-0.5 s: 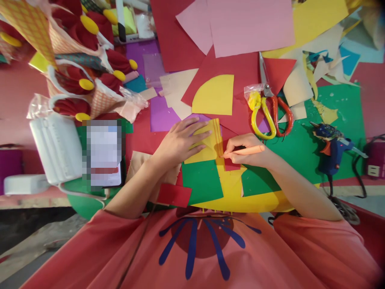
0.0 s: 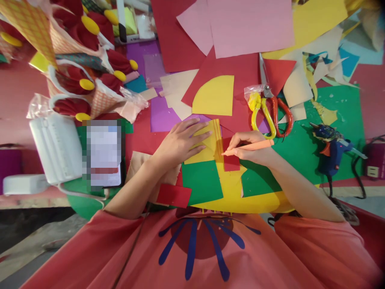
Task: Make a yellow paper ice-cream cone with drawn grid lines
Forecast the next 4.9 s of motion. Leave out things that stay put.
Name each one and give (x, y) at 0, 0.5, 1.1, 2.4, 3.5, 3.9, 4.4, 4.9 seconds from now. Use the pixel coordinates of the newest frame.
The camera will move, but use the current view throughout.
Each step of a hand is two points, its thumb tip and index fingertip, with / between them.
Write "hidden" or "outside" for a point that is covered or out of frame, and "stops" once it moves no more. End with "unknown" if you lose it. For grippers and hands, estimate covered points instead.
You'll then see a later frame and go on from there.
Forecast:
orange marker pen: (248, 148) (246, 140) (243, 138) (243, 139) (248, 141) (243, 142) stops
yellow quarter-circle paper with drawn lines: (207, 144) (210, 152) stops
left hand: (204, 145)/(210, 133) (210, 155)/(215, 139) (210, 155)/(214, 141) (209, 155)/(214, 141) (209, 155)/(214, 139) stops
right hand: (228, 153)/(231, 153) (228, 136)/(228, 136) (226, 136)/(224, 135) (226, 138)/(227, 140) (229, 140)/(230, 142) (226, 140)/(227, 142) (225, 140)/(225, 142) (226, 142)/(225, 144)

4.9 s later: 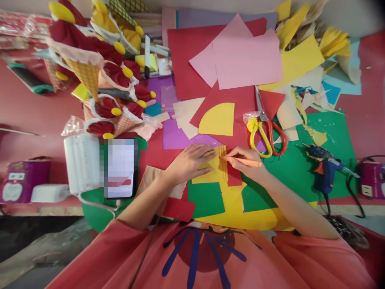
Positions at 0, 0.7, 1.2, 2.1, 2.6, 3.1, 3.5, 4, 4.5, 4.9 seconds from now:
orange marker pen: (242, 161) (244, 161) (243, 162) (242, 162) (242, 166) (244, 164) (242, 165) (243, 168) (250, 158) (245, 155)
yellow quarter-circle paper with drawn lines: (212, 166) (212, 165) (213, 166) (211, 160) (211, 161) (212, 158) (211, 158) (212, 158) (218, 169) (217, 169)
left hand: (212, 168)/(216, 154) (212, 168)/(216, 154) (212, 168)/(216, 154) (210, 161)/(215, 149) (210, 161)/(215, 148) (211, 164)/(213, 145) (210, 163)/(213, 144) (211, 164)/(212, 143) (213, 171)/(220, 157) (212, 171)/(220, 161)
right hand: (227, 159)/(227, 161) (229, 159)/(228, 160) (227, 160)/(227, 161) (227, 160)/(225, 161) (226, 166)/(226, 169) (229, 162)/(226, 163) (226, 163)/(225, 166) (229, 168)/(229, 174) (236, 152)/(230, 151) (231, 153)/(226, 152)

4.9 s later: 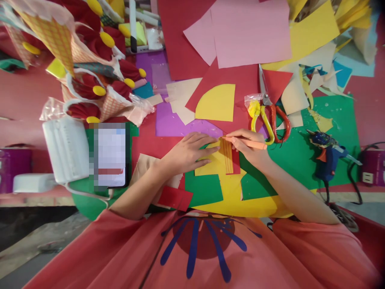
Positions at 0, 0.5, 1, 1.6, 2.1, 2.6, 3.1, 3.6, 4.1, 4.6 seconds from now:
orange marker pen: (245, 142) (246, 143) (245, 144) (249, 142) (244, 143) (244, 148) (245, 148) (243, 150) (244, 153) (243, 154)
yellow quarter-circle paper with drawn lines: (215, 157) (216, 157) (216, 157) (215, 152) (215, 151) (215, 151) (214, 147) stops
left hand: (210, 160)/(219, 149) (210, 159)/(218, 149) (210, 159)/(217, 149) (210, 156)/(216, 142) (209, 154)/(216, 140) (209, 154)/(216, 140) (207, 150)/(213, 136) stops
right hand: (230, 139)/(225, 139) (230, 140)/(226, 142) (229, 142)/(226, 144) (234, 138)/(228, 137) (226, 144)/(224, 143) (226, 148)/(227, 152) (226, 147)/(228, 151) (225, 151)/(229, 155) (226, 157)/(231, 160) (226, 159)/(232, 163)

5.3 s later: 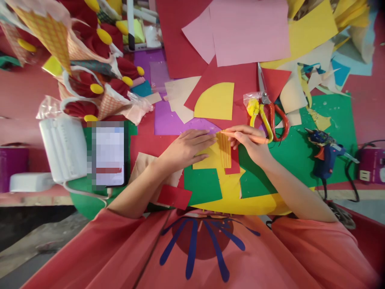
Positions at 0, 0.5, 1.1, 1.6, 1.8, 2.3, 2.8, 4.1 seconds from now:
yellow quarter-circle paper with drawn lines: (215, 151) (215, 151) (215, 152) (216, 148) (216, 148) (217, 148) (216, 145) (214, 143)
left hand: (209, 155)/(216, 141) (209, 154)/(215, 144) (208, 155)/(215, 144) (207, 153)/(216, 139) (208, 153)/(216, 138) (208, 153)/(215, 138) (207, 150)/(213, 136) (205, 148)/(213, 135)
right hand: (233, 133)/(226, 132) (228, 136)/(227, 136) (229, 137)/(229, 138) (233, 132)/(232, 134) (230, 134)/(228, 137) (230, 136)/(230, 142) (231, 136)/(230, 142) (230, 141)/(232, 148)

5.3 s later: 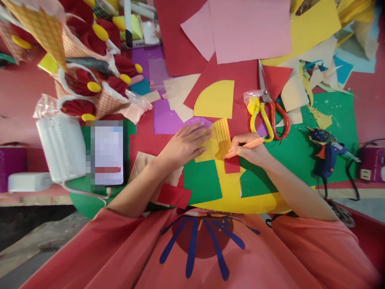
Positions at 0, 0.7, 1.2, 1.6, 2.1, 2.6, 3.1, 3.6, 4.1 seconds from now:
orange marker pen: (244, 149) (244, 136) (241, 137) (241, 138) (247, 137) (242, 137) (245, 140) stops
yellow quarter-circle paper with drawn lines: (214, 142) (219, 149) (218, 150) (219, 150) (219, 149) (220, 144) (219, 144) (218, 140) (218, 140)
left hand: (206, 147)/(212, 134) (210, 155)/(216, 144) (210, 155)/(216, 147) (210, 154)/(214, 146) (211, 153)/(215, 145) (209, 152)/(214, 140) (208, 152)/(214, 140) (205, 149)/(214, 138) (205, 148)/(213, 139)
right hand: (232, 148)/(236, 154) (232, 134)/(228, 132) (228, 135)/(223, 134) (227, 136)/(223, 135) (232, 134)/(229, 136) (229, 134)/(226, 135) (228, 138)/(229, 144) (229, 137)/(228, 141) (227, 141)/(230, 147)

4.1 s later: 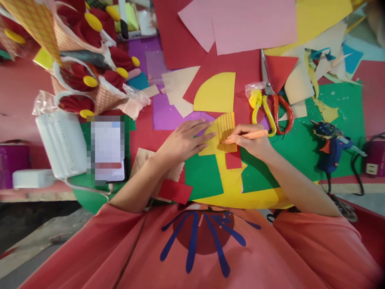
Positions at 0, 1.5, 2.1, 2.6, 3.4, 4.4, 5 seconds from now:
yellow quarter-circle paper with drawn lines: (219, 136) (219, 132) (219, 132) (222, 142) (222, 143) (222, 137) (222, 137)
left hand: (206, 144)/(214, 135) (207, 146)/(214, 131) (207, 146)/(214, 131) (211, 155)/(218, 143) (210, 155)/(218, 143) (210, 151)/(218, 137) (210, 152)/(217, 134)
right hand: (228, 136)/(231, 142) (230, 141)/(234, 148) (236, 134)/(237, 142) (232, 130)/(228, 128) (229, 132)/(227, 135) (229, 132)/(226, 133) (229, 135)/(227, 137)

